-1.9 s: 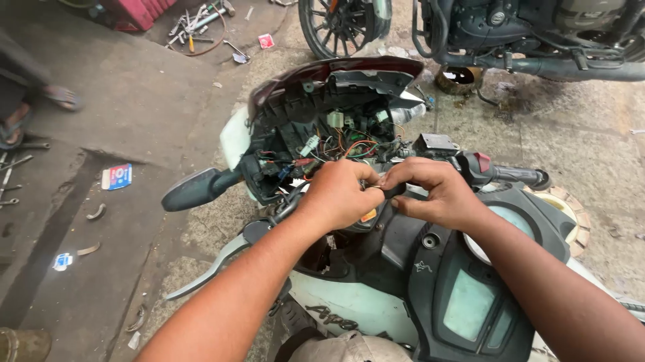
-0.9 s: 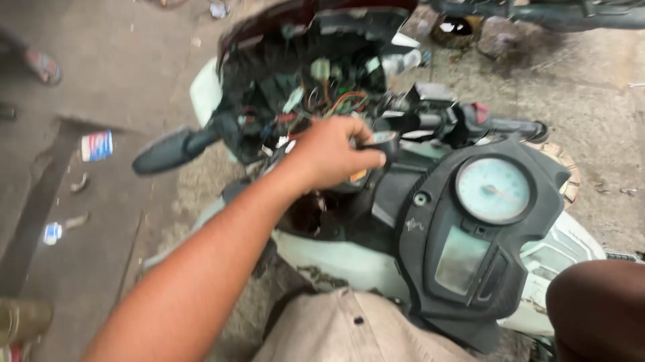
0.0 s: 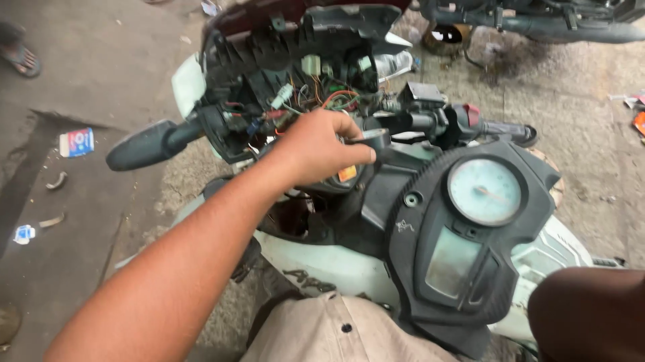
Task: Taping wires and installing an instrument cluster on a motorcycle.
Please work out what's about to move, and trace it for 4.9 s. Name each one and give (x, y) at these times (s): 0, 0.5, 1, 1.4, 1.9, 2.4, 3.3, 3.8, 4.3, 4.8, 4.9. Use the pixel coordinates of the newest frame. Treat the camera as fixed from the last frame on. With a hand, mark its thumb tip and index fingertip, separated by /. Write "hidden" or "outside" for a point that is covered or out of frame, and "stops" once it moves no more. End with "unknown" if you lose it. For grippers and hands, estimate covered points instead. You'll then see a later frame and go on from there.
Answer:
black electrical tape roll: (369, 139) (365, 146) (366, 151) (373, 142) (371, 158) (367, 157) (369, 156) (380, 165) (386, 157) (376, 158) (373, 157)
left hand: (371, 165)/(357, 154) (376, 166)/(363, 150) (351, 152)/(350, 145) (363, 156)/(364, 124) (375, 149)/(361, 127) (372, 147)/(357, 133) (369, 148)/(349, 134) (366, 145)/(369, 139) (368, 152)/(361, 142) (375, 164)/(374, 134) (380, 158)/(379, 131)
right hand: outside/(572, 50) (390, 148)/(377, 126) (369, 156)/(363, 145) (390, 129)/(378, 129) (395, 124)/(372, 131) (393, 121)/(368, 131) (390, 120)/(369, 129) (390, 124)/(371, 136) (396, 120)/(373, 133) (396, 127)/(373, 136) (396, 129)/(372, 137)

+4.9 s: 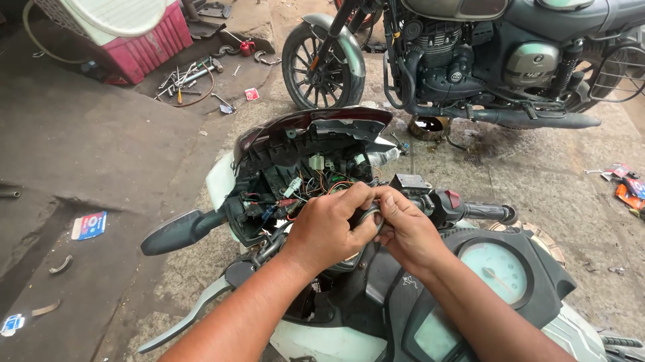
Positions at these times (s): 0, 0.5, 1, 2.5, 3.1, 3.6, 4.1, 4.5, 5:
black electrical tape roll: (370, 217) (371, 214) (369, 215) (374, 188) (365, 194) (368, 216) (366, 219) stops
left hand: (375, 218)/(373, 197) (376, 215)/(355, 208) (376, 219)/(348, 217) (357, 198)/(355, 192) (346, 199)/(341, 195) (353, 228)/(378, 178) (353, 230)/(371, 199) (348, 223)/(370, 200) (351, 228)/(360, 207)
right hand: (387, 195)/(368, 202) (389, 193)/(368, 195) (392, 194)/(368, 199) (372, 211)/(371, 191) (369, 218)/(364, 199) (366, 233)/(364, 215) (365, 238)/(360, 220) stops

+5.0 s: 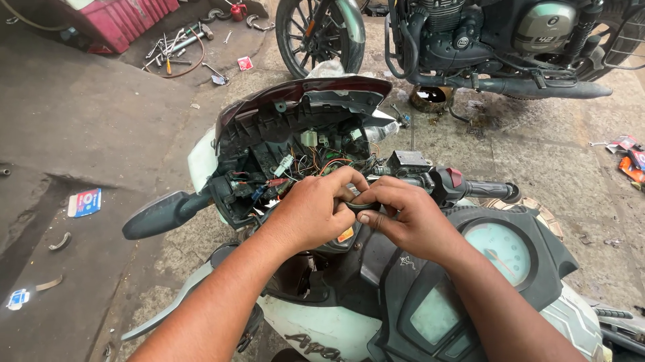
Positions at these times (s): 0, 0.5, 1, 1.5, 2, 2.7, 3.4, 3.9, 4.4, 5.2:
black electrical tape roll: (362, 203) (360, 198) (362, 201) (368, 177) (373, 169) (372, 172) (370, 179) (373, 166) (365, 173) (368, 193)
left hand: (349, 211)/(359, 188) (345, 207)/(360, 183) (351, 212)/(355, 187) (345, 182)/(349, 159) (355, 182)/(350, 180) (350, 182)/(348, 172) (347, 186)/(359, 166) (353, 179)/(349, 172) (342, 181)/(337, 177) (351, 212)/(351, 202)
right hand: (359, 220)/(357, 205) (365, 212)/(360, 200) (359, 217)/(357, 204) (375, 193)/(370, 183) (370, 193)/(372, 179) (369, 198)/(369, 182) (373, 195)/(370, 183) (371, 191)/(370, 176) (364, 198)/(361, 182) (364, 218)/(366, 202)

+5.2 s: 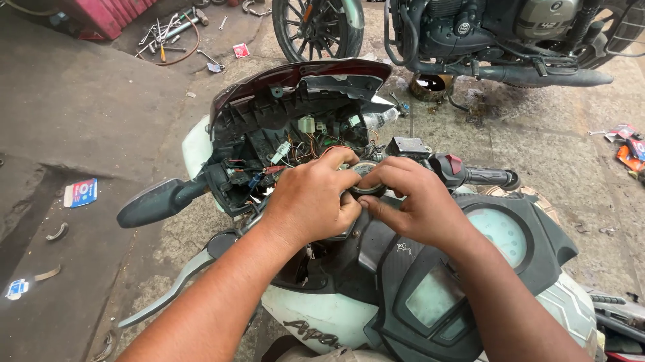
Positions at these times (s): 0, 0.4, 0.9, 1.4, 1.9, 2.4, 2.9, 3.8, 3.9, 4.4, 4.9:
black electrical tape roll: (367, 178) (366, 174) (369, 155) (367, 165) (370, 179) (357, 151) (367, 169) (371, 181) stops
left hand: (349, 197)/(350, 187) (341, 170)/(355, 162) (350, 167)/(347, 161) (349, 181)/(359, 154) (352, 186)/(356, 177) (362, 184)/(350, 167) (355, 170)/(367, 145) (351, 177)/(371, 156) stops
right hand: (363, 204)/(365, 187) (367, 195)/(369, 180) (367, 181)/(371, 165) (365, 192)/(369, 173) (368, 199)/(369, 180) (385, 169)/(373, 155) (382, 189)/(372, 181) (383, 196)/(371, 196) (388, 194)/(370, 195) (383, 197)/(372, 196) (382, 197)/(373, 195)

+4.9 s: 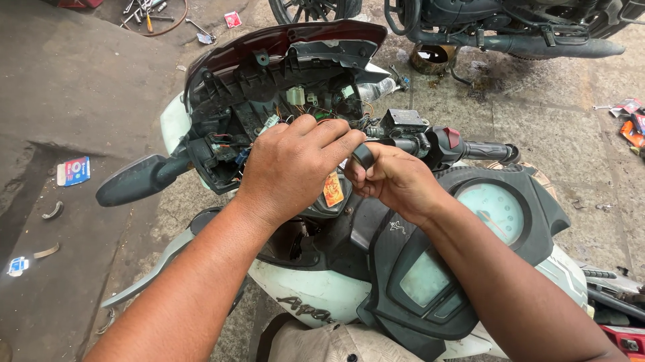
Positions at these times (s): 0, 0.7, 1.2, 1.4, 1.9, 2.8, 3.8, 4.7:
black electrical tape roll: (360, 158) (361, 160) (359, 163) (360, 160) (362, 158) (338, 163) (339, 160) (345, 153)
left hand: (338, 155)/(358, 130) (339, 156)/(359, 131) (340, 155)/(358, 132) (338, 156)/(357, 132) (341, 154)/(360, 131) (331, 150)/(343, 129) (327, 146)/(336, 123) (322, 146)/(326, 118)
right hand: (374, 176)/(364, 174) (378, 170)/(363, 175) (378, 169)/(358, 175) (376, 170)/(363, 176) (373, 178)/(364, 178) (363, 167)/(360, 147) (373, 172)/(380, 161) (356, 155)/(369, 146)

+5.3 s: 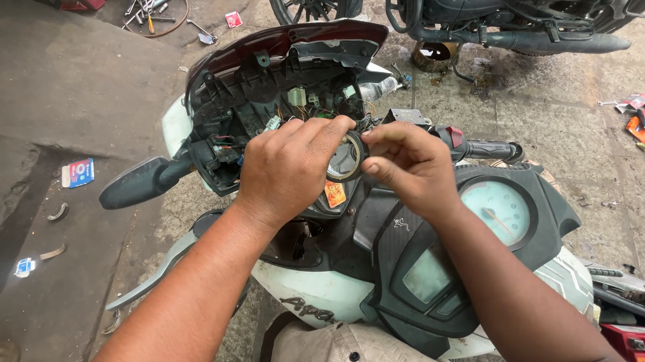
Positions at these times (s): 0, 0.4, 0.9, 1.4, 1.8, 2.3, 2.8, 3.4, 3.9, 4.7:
black electrical tape roll: (344, 156) (345, 155) (352, 166) (351, 156) (357, 154) (361, 150) (346, 153) (342, 154) (339, 148) (348, 146)
left hand: (330, 141)/(344, 115) (331, 142)/(344, 114) (337, 152)/(352, 126) (332, 146)/(339, 118) (342, 144)/(340, 121) (348, 140)/(346, 119) (328, 139)/(347, 116) (326, 138)/(344, 117) (328, 130)/(336, 112) (337, 136)/(340, 113)
right hand: (372, 164)/(372, 137) (375, 161)/(373, 144) (380, 172)/(385, 159) (359, 170)/(377, 144) (368, 154)/(384, 146) (370, 147)/(390, 152) (375, 156)/(389, 133) (370, 158)/(388, 134) (376, 152)/(398, 128) (358, 138)/(370, 131)

